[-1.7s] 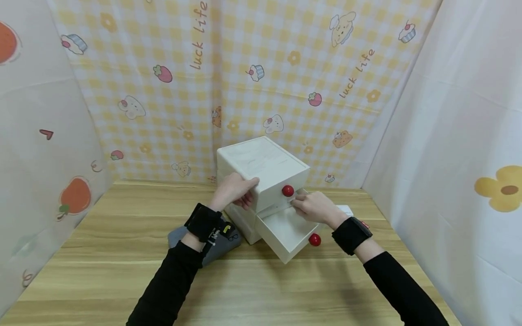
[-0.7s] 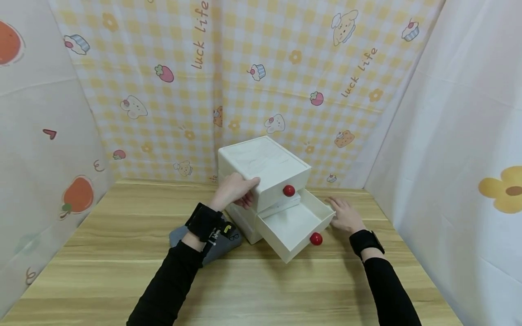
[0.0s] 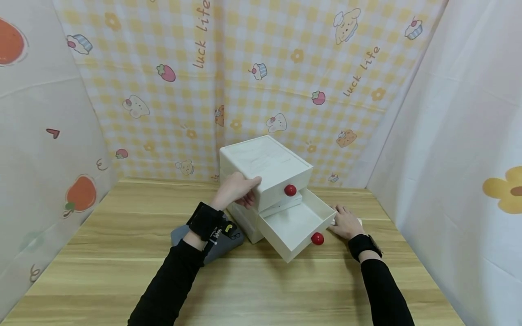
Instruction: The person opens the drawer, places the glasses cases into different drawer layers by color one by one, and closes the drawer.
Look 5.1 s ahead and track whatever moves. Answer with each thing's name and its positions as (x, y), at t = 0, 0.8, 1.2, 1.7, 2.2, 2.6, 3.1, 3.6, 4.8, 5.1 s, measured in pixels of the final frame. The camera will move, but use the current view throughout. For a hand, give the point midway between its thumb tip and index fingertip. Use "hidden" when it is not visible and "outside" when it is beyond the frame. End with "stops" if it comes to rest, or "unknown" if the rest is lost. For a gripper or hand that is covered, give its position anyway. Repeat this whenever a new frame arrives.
white glasses case: (345, 220) (341, 202) (342, 191) (321, 200) (301, 215) (292, 220) (289, 221) (289, 222) (289, 214) (289, 214)
right hand: (325, 217) (337, 202) (335, 193) (312, 203) (293, 217) (284, 224) (281, 226) (281, 225) (316, 215) (323, 225)

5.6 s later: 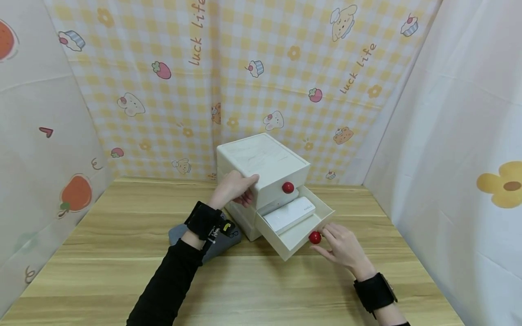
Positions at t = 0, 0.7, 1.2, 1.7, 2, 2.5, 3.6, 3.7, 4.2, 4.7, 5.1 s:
white drawer with red knob: (296, 231) (293, 225) (286, 216) (281, 210) stops
left hand: (253, 186) (253, 186) (253, 186) (253, 187) (253, 187) (252, 188) (280, 228) (280, 228) (278, 223) stops
right hand: (313, 242) (306, 233) (294, 224) (285, 216) (282, 213) (286, 207) (301, 167) stops

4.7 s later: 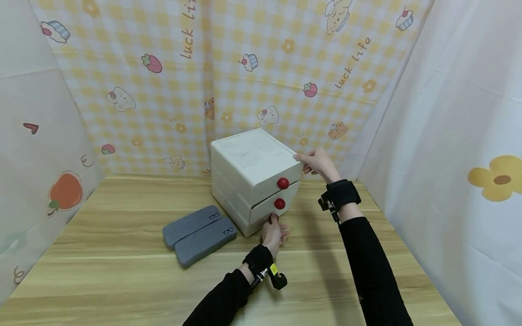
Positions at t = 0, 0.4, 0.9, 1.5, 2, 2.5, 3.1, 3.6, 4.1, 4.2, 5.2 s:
white drawer with red knob: (268, 220) (268, 220) (269, 219) (274, 222) (274, 224) (274, 223) (276, 225) (278, 227) (281, 232) (282, 234) (288, 239)
left hand: (275, 220) (274, 219) (273, 219) (284, 225) (284, 228) (285, 229) (287, 233) (291, 238) (299, 246) (300, 249) (290, 272)

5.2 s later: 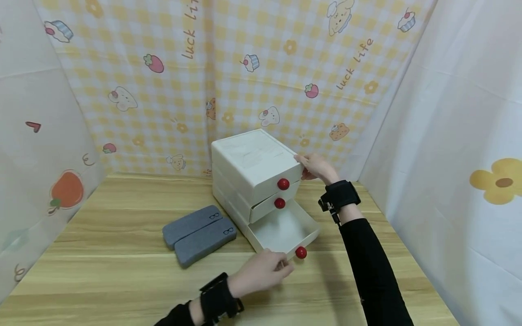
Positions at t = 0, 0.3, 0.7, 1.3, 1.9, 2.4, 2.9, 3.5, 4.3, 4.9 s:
gray glasses case: (206, 242) (206, 242) (206, 242) (207, 244) (215, 247) (260, 241) (286, 225) (281, 228) (273, 222) (272, 220)
left hand: (289, 273) (245, 250) (220, 237) (219, 243) (228, 245) (272, 242) (297, 226) (291, 226) (279, 214) (282, 226)

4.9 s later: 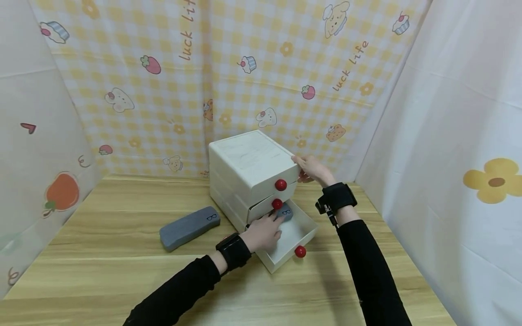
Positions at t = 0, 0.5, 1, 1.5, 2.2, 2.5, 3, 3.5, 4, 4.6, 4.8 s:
gray glasses case: (190, 228) (190, 228) (190, 228) (190, 228) (191, 227) (192, 230) (202, 236) (235, 244) (270, 242) (277, 235) (279, 234)
left hand: (279, 226) (257, 234) (208, 224) (197, 232) (197, 229) (199, 233) (210, 245) (243, 253) (278, 250) (288, 240) (289, 238)

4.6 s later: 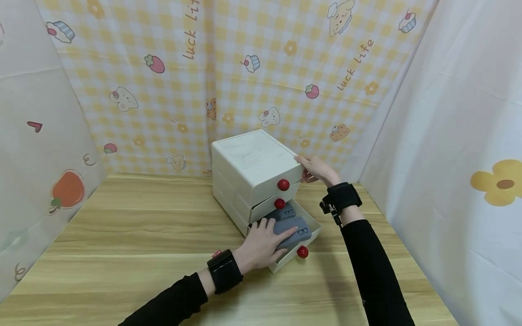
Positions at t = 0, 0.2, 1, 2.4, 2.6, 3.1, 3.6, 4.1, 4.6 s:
white drawer with red knob: (290, 250) (290, 250) (290, 250) (290, 250) (286, 240) (287, 241) (286, 240) (286, 238) (278, 227)
left hand: (290, 240) (292, 238) (295, 231) (307, 252) (305, 255) (305, 257) (304, 253) (302, 252) (289, 235)

